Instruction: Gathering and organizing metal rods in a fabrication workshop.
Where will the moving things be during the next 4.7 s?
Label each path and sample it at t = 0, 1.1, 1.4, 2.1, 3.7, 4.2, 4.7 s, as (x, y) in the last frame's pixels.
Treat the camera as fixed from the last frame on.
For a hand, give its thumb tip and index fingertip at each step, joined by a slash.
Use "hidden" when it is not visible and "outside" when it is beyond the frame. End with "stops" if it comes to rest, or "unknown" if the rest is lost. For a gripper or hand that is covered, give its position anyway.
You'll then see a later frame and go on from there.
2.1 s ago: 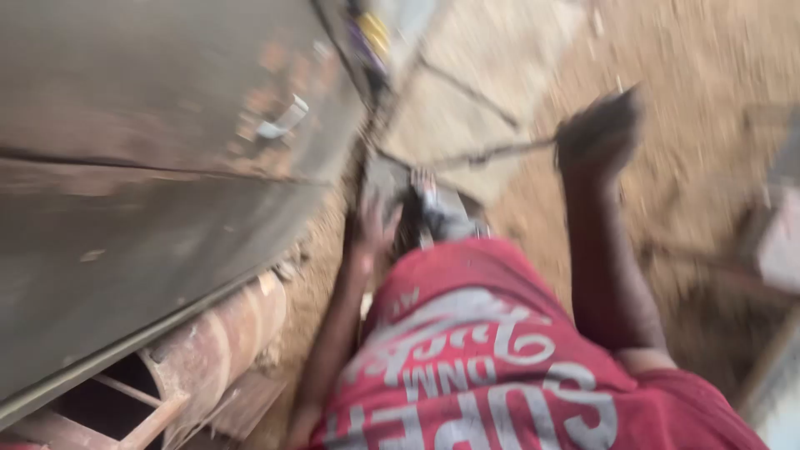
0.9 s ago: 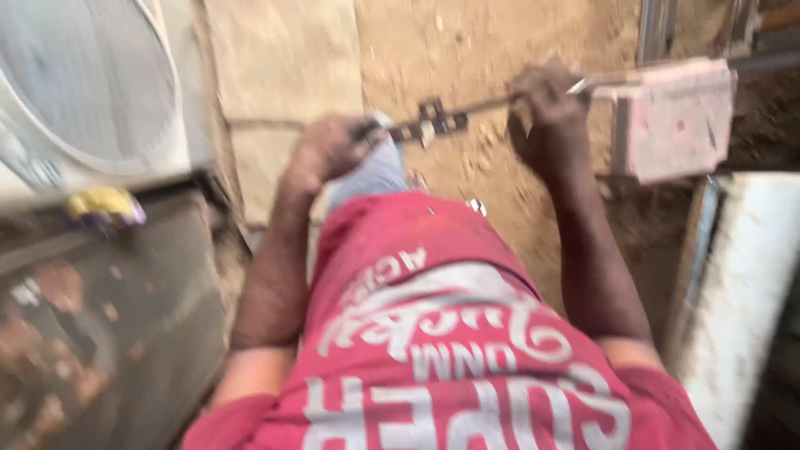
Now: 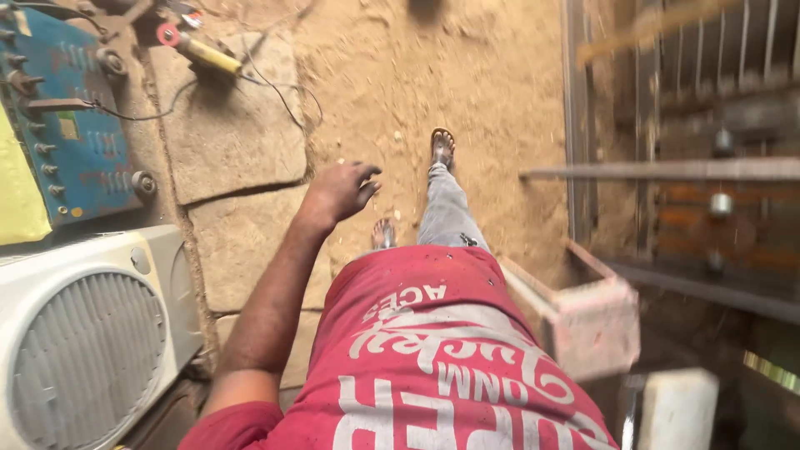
left hand: (378, 188)/(378, 175) outside outside outside outside outside outside
right hand: (518, 249)/(517, 250) outside outside outside outside outside outside

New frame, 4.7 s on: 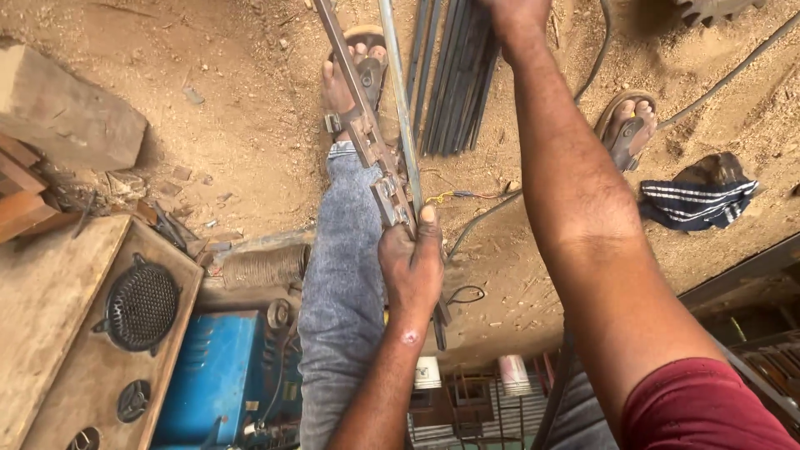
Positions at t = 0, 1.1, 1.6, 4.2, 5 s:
notched metal bending bar: (378, 165) (467, 161) (483, 191) hidden (518, 190)
bundle of square steel rods: (462, 63) (556, 120) (533, 251) (524, 223) (552, 232)
left hand: (430, 210)/(431, 254) (494, 220)/(487, 235) (499, 228)/(495, 218) (549, 255)/(506, 252) (577, 273)/(538, 235)
right hand: outside (532, 120)/(531, 120) (513, 192)/(506, 196) unknown

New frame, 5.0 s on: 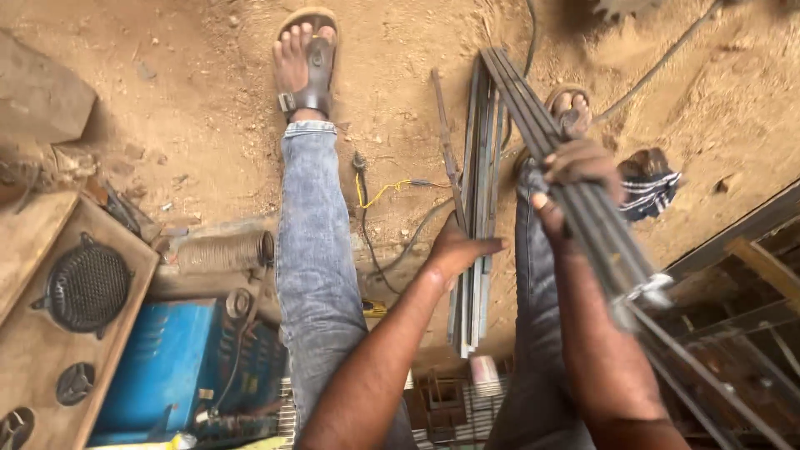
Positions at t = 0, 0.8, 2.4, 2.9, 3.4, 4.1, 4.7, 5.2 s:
bundle of square steel rods: (478, 206) (485, 209) outside hidden hidden hidden hidden hidden
left hand: (502, 245)/(473, 215) (487, 207)/(473, 201) unknown
right hand: (535, 201)/(568, 184) (485, 187)/(471, 191) outside unknown

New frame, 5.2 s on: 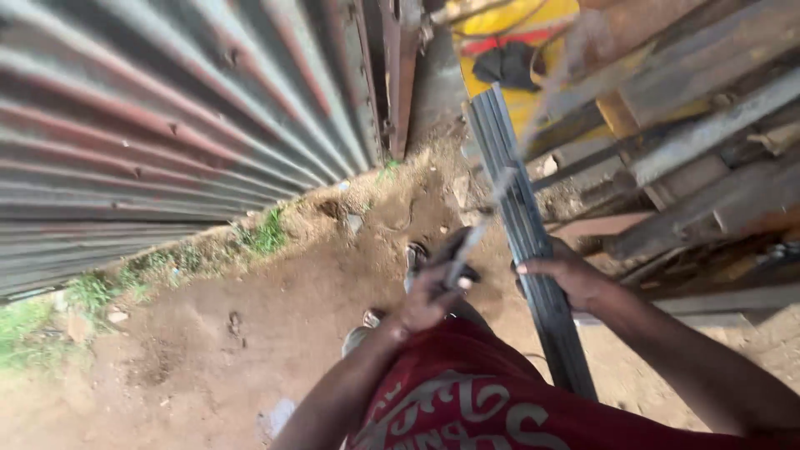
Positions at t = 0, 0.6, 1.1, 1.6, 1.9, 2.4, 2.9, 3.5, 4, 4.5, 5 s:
notched metal bending bar: (498, 194) (496, 117) (509, 71) (522, 54) (521, 64) (528, 69) (482, 111) (475, 106) (481, 199) (362, 356) (362, 356)
bundle of square steel rods: (531, 244) (507, 172) (501, 131) (500, 112) (501, 113) (511, 138) (521, 156) (537, 171) stops
single square steel rod: hidden hidden hidden hidden hidden hidden (476, 185) (468, 213) (498, 240) (494, 203) (490, 208)
left hand: (468, 289)/(475, 274) (515, 207)/(506, 209) (511, 158)/(505, 158) (510, 138)/(506, 138) (511, 138)/(503, 141) (523, 132)/(514, 132) (482, 152)/(489, 141) (481, 192)/(483, 177) (473, 286)/(475, 272) (373, 419)/(374, 416) (376, 428)/(375, 417)
right hand: (519, 268)/(517, 258) (491, 153)/(491, 129) (483, 113)/(498, 81) (503, 98)/(504, 88) (515, 149)/(519, 113) (564, 205)/(526, 200) (553, 213)/(532, 194) (572, 262)/(582, 251) (513, 330)/(501, 311) (517, 290)/(507, 284) (506, 266)/(495, 259)

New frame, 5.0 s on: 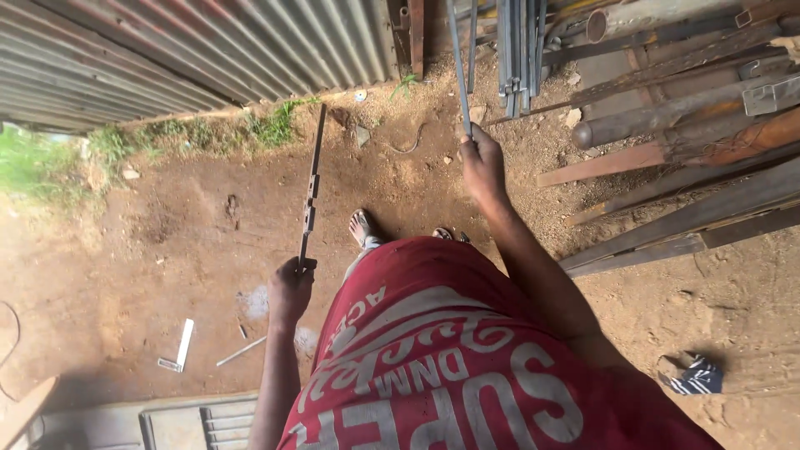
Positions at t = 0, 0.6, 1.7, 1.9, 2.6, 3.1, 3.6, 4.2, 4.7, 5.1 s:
notched metal bending bar: (310, 204) (306, 191) (317, 201) (314, 199) (317, 203) (316, 204) (329, 198) stops
single square steel rod: (459, 69) (452, 78) (451, 76) (450, 71) (449, 61) (448, 56) (458, 61) (456, 69) (450, 63) (476, 98)
left hand: (308, 270)/(311, 262) (295, 253)/(299, 247) (299, 261)/(303, 257) (297, 259)/(301, 254) (297, 262)/(301, 255) (296, 264)/(301, 257) (302, 258)/(307, 252) (302, 256)/(307, 251) (304, 252)/(309, 246) (303, 250)/(310, 245)
right hand: (463, 137)/(455, 131) (464, 144)/(471, 122) (466, 150)/(473, 126) (467, 151)/(473, 127) (465, 149)/(470, 127) (462, 131)/(466, 114) (467, 127)/(466, 117) (469, 146)/(462, 137) (468, 141)/(463, 131) (474, 68)/(511, 16)

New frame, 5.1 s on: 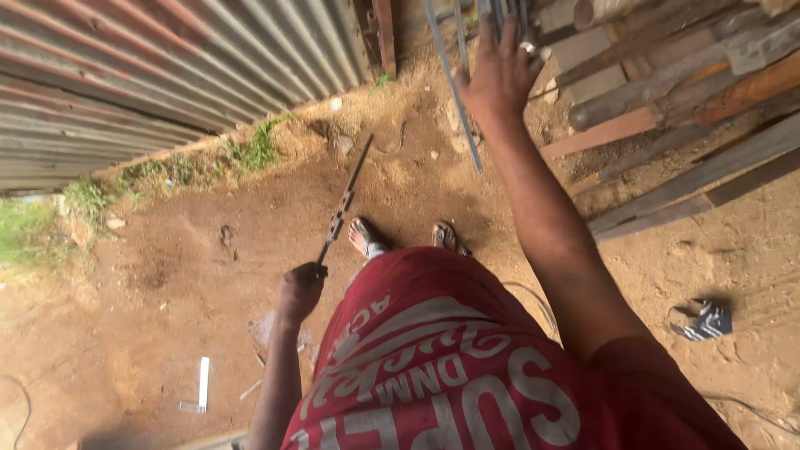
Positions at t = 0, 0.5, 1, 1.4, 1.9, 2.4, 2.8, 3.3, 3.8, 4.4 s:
notched metal bending bar: (340, 216) (322, 223) (421, 202) (474, 194) (496, 176) (492, 167) (489, 168) (484, 162) (478, 168) (464, 178)
bundle of square steel rods: (502, 19) outside (529, 80) stops
left hand: (320, 274)/(325, 268) (303, 279)/(307, 277) (350, 227)/(352, 231) (414, 214)/(414, 213) (441, 197)/(437, 193) (436, 191)/(434, 187) (435, 188)/(433, 183) (432, 183)/(425, 180) (430, 185)/(416, 190) (415, 191)/(398, 197)
right hand: (462, 67)/(493, 11) (488, 71)/(496, 21) (484, 197)/(486, 176) (523, 183)/(527, 179) (545, 158)/(547, 150) (540, 146)/(542, 141) (541, 145)/(541, 143) (541, 144)/(540, 141) (537, 160)/(539, 165) (508, 170)/(525, 160)

